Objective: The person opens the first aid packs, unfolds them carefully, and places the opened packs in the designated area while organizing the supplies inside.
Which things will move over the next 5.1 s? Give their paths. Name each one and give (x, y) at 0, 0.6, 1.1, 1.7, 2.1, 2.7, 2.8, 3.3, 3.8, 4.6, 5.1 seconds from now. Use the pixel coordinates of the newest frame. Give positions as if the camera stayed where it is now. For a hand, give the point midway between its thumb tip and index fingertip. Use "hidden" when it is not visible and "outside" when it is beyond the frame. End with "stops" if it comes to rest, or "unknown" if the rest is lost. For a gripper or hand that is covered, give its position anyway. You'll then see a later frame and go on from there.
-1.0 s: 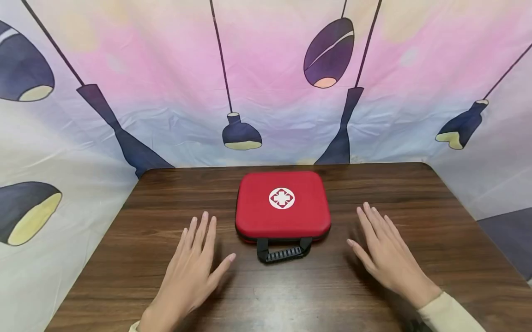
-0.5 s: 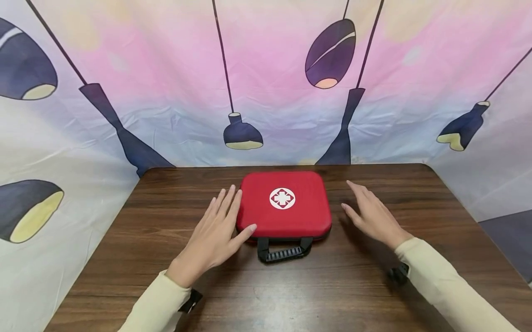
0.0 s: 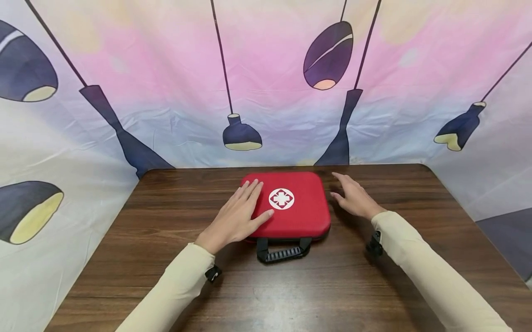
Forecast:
left hand: (260, 199) (270, 202) stops
right hand: (326, 183) (314, 183) (315, 184) (317, 183) (318, 183) (320, 184) (321, 185) (323, 191) (326, 199) (331, 213) (333, 224)

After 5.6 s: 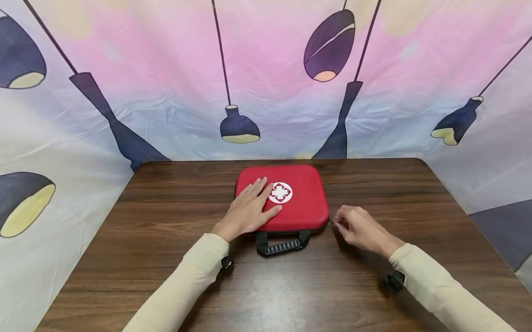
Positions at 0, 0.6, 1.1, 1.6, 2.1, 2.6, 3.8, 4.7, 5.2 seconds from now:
red first aid case: (281, 199) (281, 199) (281, 199) (282, 199) (279, 198) (272, 201) (271, 207) stops
right hand: (330, 226) (325, 234) (320, 237) (316, 237) (320, 229) (320, 212) (304, 182) (305, 182) (308, 190)

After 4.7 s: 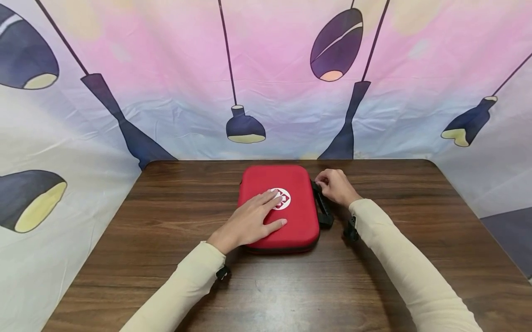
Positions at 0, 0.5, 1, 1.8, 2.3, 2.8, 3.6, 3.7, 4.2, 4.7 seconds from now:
right hand: (311, 183) (313, 190) (316, 198) (323, 216) (322, 230) (321, 243) (307, 255) (302, 256) (299, 255) (310, 244)

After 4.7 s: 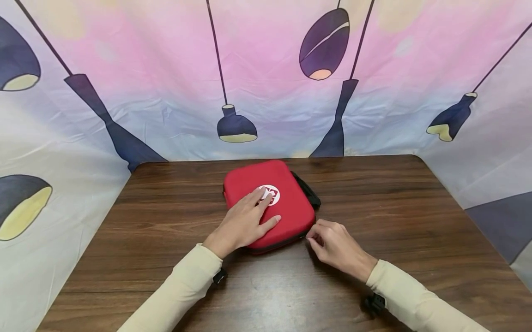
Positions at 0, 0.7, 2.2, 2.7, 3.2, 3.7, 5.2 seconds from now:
red first aid case: (269, 203) (261, 205) (264, 209) (264, 208) (264, 208) (264, 208) (259, 218)
left hand: (268, 208) (264, 208) (268, 212) (268, 212) (268, 212) (267, 211) (262, 221)
right hand: (303, 240) (312, 210) (311, 203) (315, 220) (314, 237) (309, 243) (303, 191)

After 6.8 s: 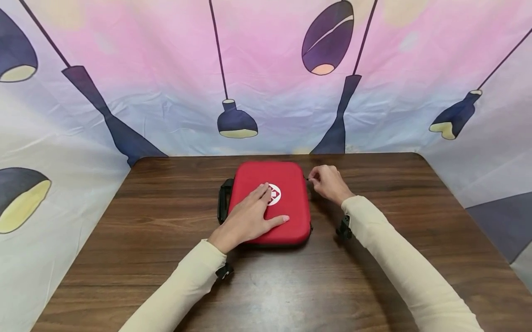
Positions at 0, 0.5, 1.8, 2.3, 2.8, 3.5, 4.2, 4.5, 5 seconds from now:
red first aid case: (270, 203) (269, 204) (269, 200) (271, 196) (274, 194) (286, 199) (302, 202) (302, 202) (306, 204)
left hand: (271, 204) (241, 207) (229, 225) (236, 219) (256, 207) (294, 201) (226, 201) (211, 213) (221, 222)
right hand: (304, 180) (304, 182) (294, 198) (290, 203) (277, 195) (300, 181) (355, 177) (368, 184) (387, 203)

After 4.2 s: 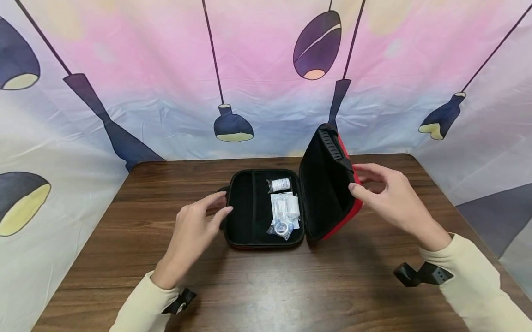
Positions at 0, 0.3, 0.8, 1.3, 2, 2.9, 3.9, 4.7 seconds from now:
white gauze roll: (293, 207) (293, 207) (293, 207) (293, 207) (293, 207) (293, 207) (288, 202) (295, 192)
left hand: (222, 202) (208, 214) (218, 222) (214, 223) stops
right hand: (345, 176) (358, 182) (378, 201) (373, 219) (346, 201) (282, 200) (276, 202) (286, 196)

